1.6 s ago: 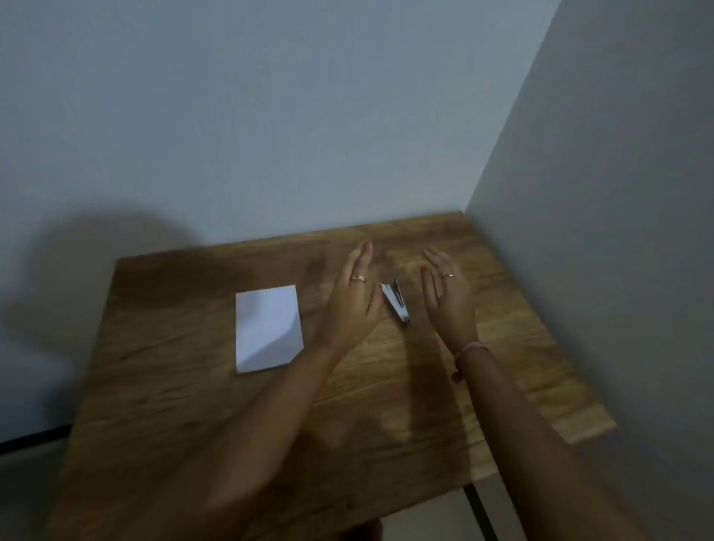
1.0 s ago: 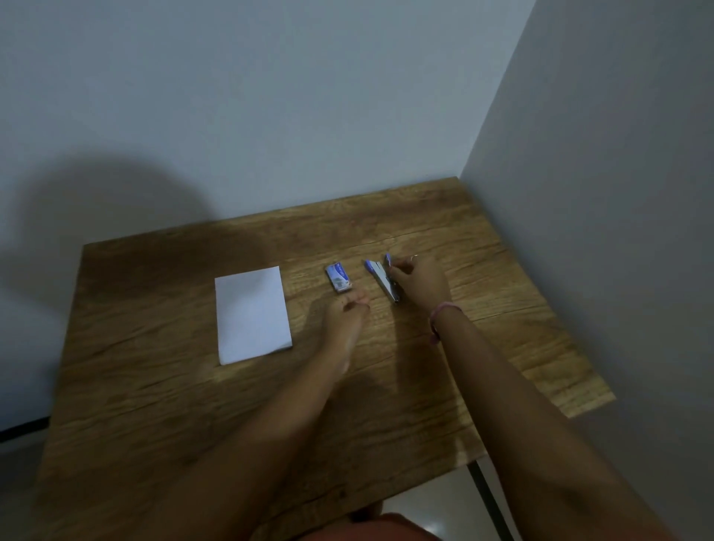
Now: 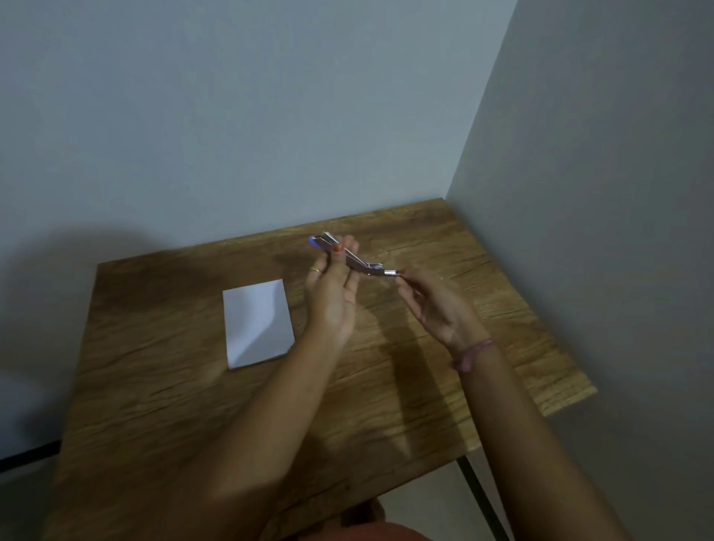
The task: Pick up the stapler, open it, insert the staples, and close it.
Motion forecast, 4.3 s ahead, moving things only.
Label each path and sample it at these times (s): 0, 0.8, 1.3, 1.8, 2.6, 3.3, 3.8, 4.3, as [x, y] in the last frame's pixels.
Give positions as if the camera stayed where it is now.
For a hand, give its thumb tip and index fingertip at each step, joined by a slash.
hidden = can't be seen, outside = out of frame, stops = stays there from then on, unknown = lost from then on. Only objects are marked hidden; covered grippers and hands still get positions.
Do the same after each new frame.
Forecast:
metal stapler with blue tips: [355, 260] [372, 285] [360, 275] [375, 258] [379, 295] [383, 307] [381, 319] [376, 321]
left hand: [342, 248]/[345, 238] [362, 261]/[367, 248] [350, 244]/[358, 236] [295, 249]/[341, 248] [385, 279]/[403, 278] [388, 291]/[400, 292] [385, 303]/[394, 306] [379, 305]/[387, 304]
right hand: [401, 273]/[402, 266] [366, 253]/[359, 248] [355, 255]/[362, 252] [417, 223]/[413, 226] [403, 257]/[403, 234] [413, 281]/[394, 266] [395, 290]/[391, 286] [384, 306]/[382, 287]

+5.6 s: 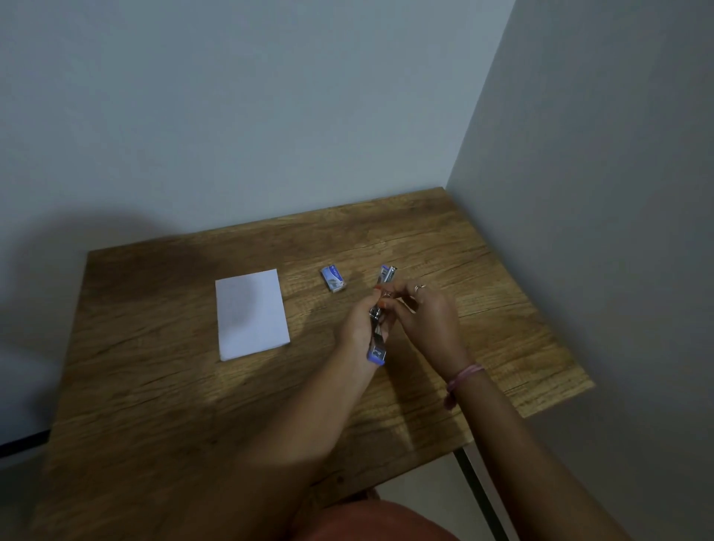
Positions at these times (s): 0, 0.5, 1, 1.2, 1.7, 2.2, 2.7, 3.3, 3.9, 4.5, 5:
metal stapler with blue tips: [377, 315] [385, 308] [390, 320] [390, 324] [377, 325] [377, 321] [377, 326] [369, 313] [362, 290] stops
left hand: [383, 293]/[390, 292] [388, 285]/[401, 287] [393, 297]/[404, 300] [390, 299]/[405, 301] [376, 298]/[391, 300] [380, 287]/[395, 291] [381, 308]/[393, 303] [374, 303]/[382, 293] [372, 285]/[370, 271] [366, 285]/[368, 278] [373, 289]/[372, 281]
right hand: [386, 299]/[385, 290] [400, 287]/[406, 269] [388, 292]/[385, 300] [388, 288]/[385, 293] [374, 296]/[361, 306] [377, 316]/[362, 291] [389, 316]/[387, 287] [424, 304]/[415, 255] [435, 303]/[444, 244] [424, 300]/[391, 248] [439, 289]/[420, 235]

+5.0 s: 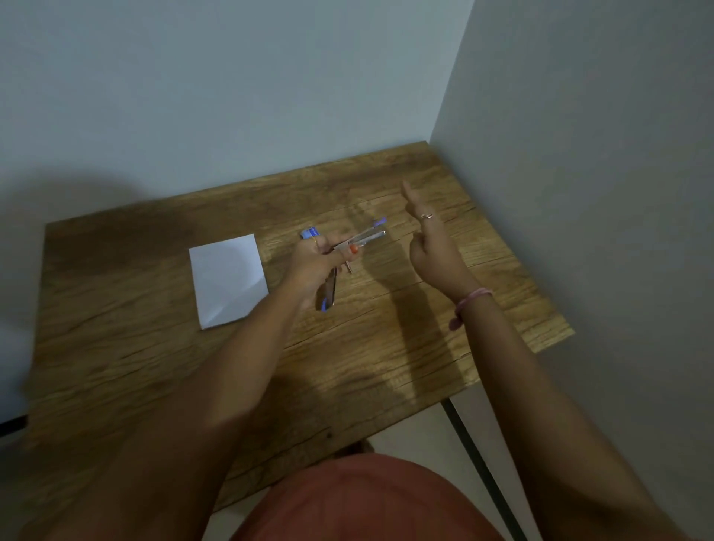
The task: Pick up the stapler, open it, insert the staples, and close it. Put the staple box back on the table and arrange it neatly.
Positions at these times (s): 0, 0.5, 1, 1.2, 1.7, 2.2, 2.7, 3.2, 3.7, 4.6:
metal stapler with blue tips: [344, 251] [370, 247] [368, 258] [365, 266] [367, 218] [396, 226] [369, 225] stops
small blue staple box: [310, 235] [310, 235] [310, 235] [310, 235] [310, 235] [310, 235] [310, 235] [310, 235] [310, 237] [334, 293]
left hand: [355, 249]/[354, 241] [372, 259]/[369, 241] [347, 263]/[358, 244] [340, 269]/[356, 254] [311, 228]/[304, 206] [298, 278]/[300, 263] [309, 265]/[297, 241] [319, 254]/[313, 233] [318, 255]/[309, 237] [354, 307]/[322, 277]
right hand: [423, 245]/[402, 190] [384, 266]/[372, 247] [382, 272]/[376, 259] [378, 277]/[375, 267] [393, 251]/[390, 243] [424, 251]/[418, 250] [397, 238]/[395, 242] [395, 232]/[396, 240] [392, 245]/[404, 238] [365, 296]/[364, 298]

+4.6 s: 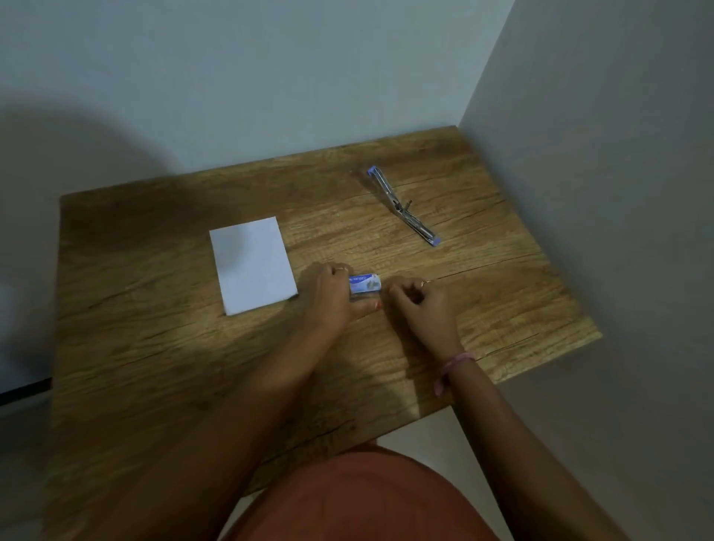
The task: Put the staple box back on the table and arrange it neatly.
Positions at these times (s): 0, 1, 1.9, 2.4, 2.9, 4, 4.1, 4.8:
small blue staple box: [364, 284] [362, 292] [341, 301] [362, 292] [364, 291] [364, 291] [364, 291] [351, 293]
left hand: [378, 299]/[346, 265] [354, 300]/[348, 275] [345, 309]/[336, 279] [347, 306]/[337, 275] [347, 306]/[339, 274] [347, 306]/[339, 276] [346, 306]/[338, 275] [345, 309]/[333, 274]
right hand: [392, 288]/[390, 290] [376, 286]/[379, 297] [344, 288]/[355, 282] [419, 290]/[422, 287] [389, 253]/[391, 246] [378, 266]/[382, 271] [390, 272]/[389, 265] [363, 297]/[367, 286]

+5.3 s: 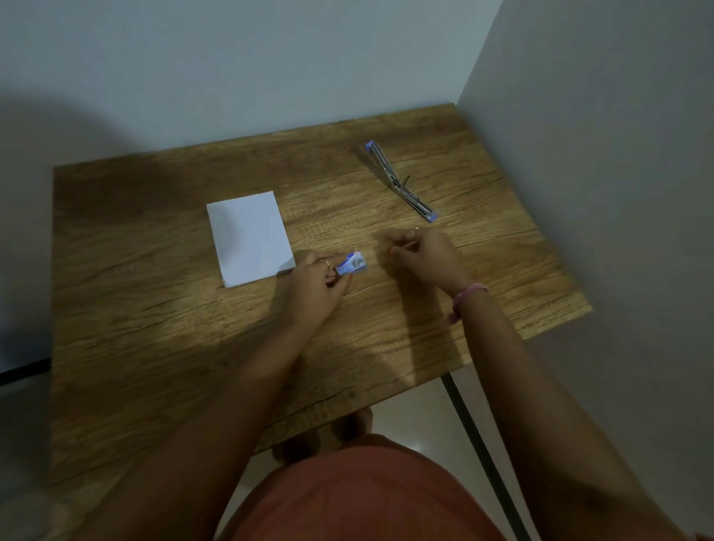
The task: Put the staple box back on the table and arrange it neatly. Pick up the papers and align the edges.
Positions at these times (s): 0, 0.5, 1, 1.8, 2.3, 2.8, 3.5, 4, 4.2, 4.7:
metal stapler with blue tips: [398, 185] [398, 185] [398, 185] [405, 184] [395, 193] [385, 161] [367, 128] [353, 120] [348, 122] [345, 131]
small blue staple box: [350, 263] [328, 204] stops
strip of staples: hidden hidden hidden hidden [444, 231] [430, 225] [414, 172] [382, 155] [377, 159] [375, 167]
left hand: [345, 273]/[336, 262] [326, 211]/[313, 202] [390, 191]/[374, 169] [402, 192]/[413, 182] [399, 197]/[397, 191] [393, 170]/[389, 161] [375, 137]/[376, 122] [363, 128]/[367, 107] [359, 132]/[358, 111] [358, 139]/[360, 116]
right hand: [392, 249]/[387, 236] [417, 269]/[417, 260] [440, 232]/[439, 226] [444, 229]/[442, 223] [441, 236]/[437, 226] [433, 230]/[434, 218] [418, 184]/[423, 157] [385, 159]/[391, 142] [379, 165]/[385, 143] [372, 172]/[376, 152]

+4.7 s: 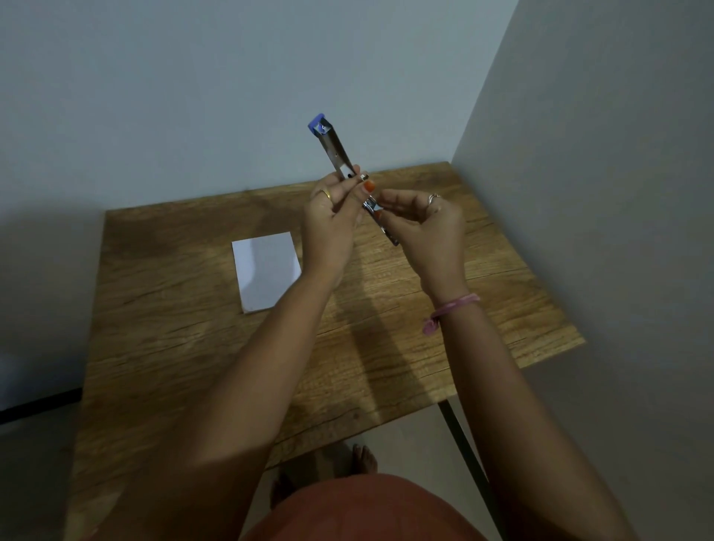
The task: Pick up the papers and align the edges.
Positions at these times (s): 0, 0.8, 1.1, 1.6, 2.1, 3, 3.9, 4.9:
metal stapler with blue tips: [355, 180] [354, 199] [354, 201] [353, 195] [350, 189] [336, 181] [340, 189] [380, 229]
left hand: [365, 186]/[367, 169] [363, 202]/[366, 196] [363, 203]/[363, 197] [358, 196]/[357, 192] [357, 189]/[356, 187] [346, 185]/[343, 178] [358, 209]/[343, 167] [377, 242]/[385, 230]
right hand: [376, 212]/[379, 196] [379, 227]/[377, 214] [379, 228]/[375, 216] [408, 226]/[375, 214] [415, 226]/[371, 213] [409, 230]/[388, 202] [375, 258]/[379, 216] [392, 199]/[389, 192]

